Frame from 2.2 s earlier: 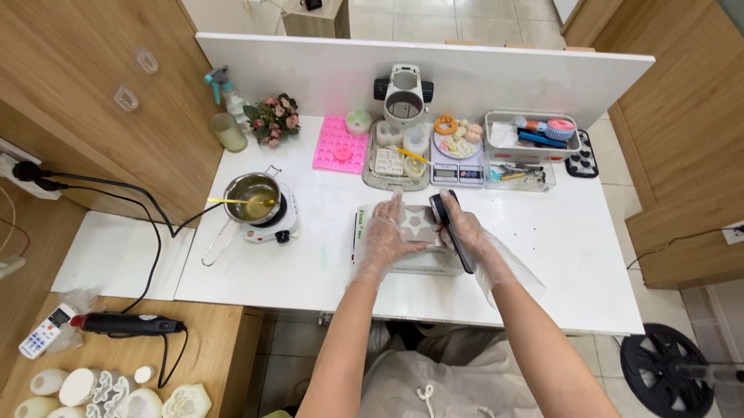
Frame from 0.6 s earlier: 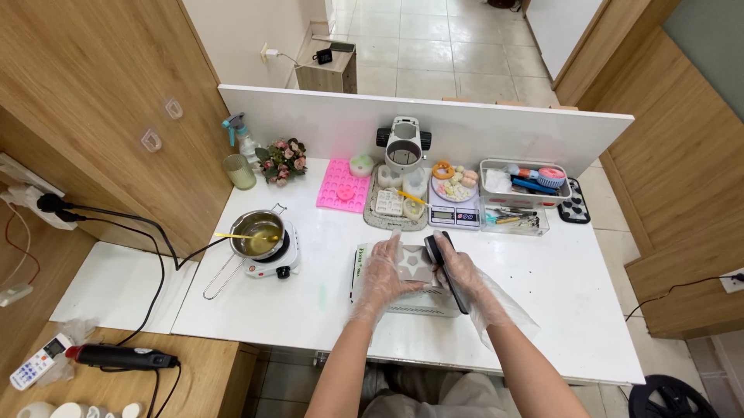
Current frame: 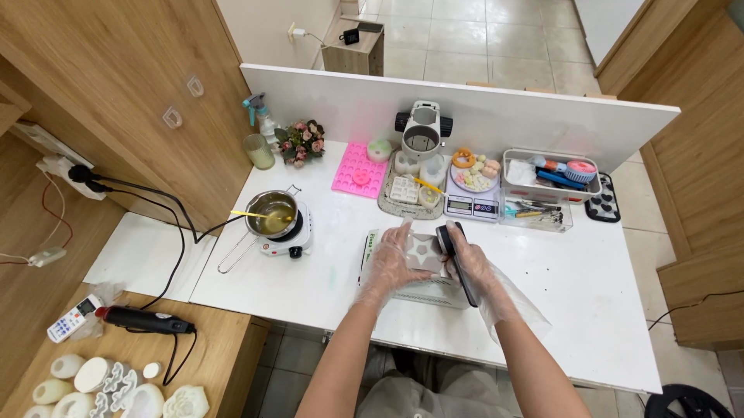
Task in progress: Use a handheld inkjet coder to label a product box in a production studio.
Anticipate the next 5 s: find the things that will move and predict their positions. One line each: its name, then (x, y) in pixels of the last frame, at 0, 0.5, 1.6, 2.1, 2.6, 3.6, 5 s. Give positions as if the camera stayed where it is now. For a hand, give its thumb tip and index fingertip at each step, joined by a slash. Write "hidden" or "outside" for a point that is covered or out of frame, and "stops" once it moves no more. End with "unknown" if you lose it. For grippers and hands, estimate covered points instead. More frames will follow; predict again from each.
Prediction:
black handheld inkjet coder: (457, 264) (456, 262) (464, 259) (461, 257) (468, 258) (504, 283) (492, 300)
left hand: (429, 281)/(404, 221) (432, 281)/(405, 221) (411, 305)/(399, 264) unknown
right hand: (451, 225)/(445, 260) (450, 225)/(444, 260) (459, 220)/(451, 256) (461, 221)/(450, 253) (467, 225)/(455, 259) (531, 249)/(486, 273) (515, 260)/(474, 289)

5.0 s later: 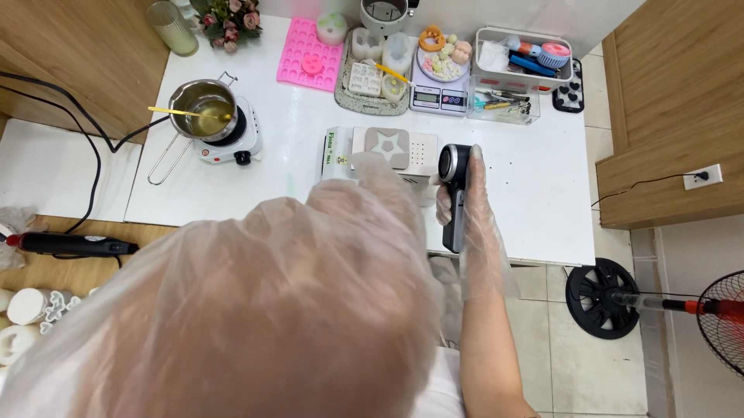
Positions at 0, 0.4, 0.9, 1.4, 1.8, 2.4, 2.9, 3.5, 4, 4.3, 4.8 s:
black handheld inkjet coder: (455, 195) (445, 198) (437, 205) (439, 202) (423, 159) (421, 162) stops
left hand: (344, 251)/(344, 165) (371, 190)/(358, 150) (335, 201)/(337, 179) (379, 217)/(336, 187) (399, 188)/(365, 121) (394, 183)/(372, 130) (393, 187)/(371, 135) stops
right hand: (481, 151)/(436, 186) (465, 152)/(428, 188) (455, 164)/(421, 197) (455, 159)/(422, 194) (424, 123)/(412, 156) (417, 125)/(412, 160) stops

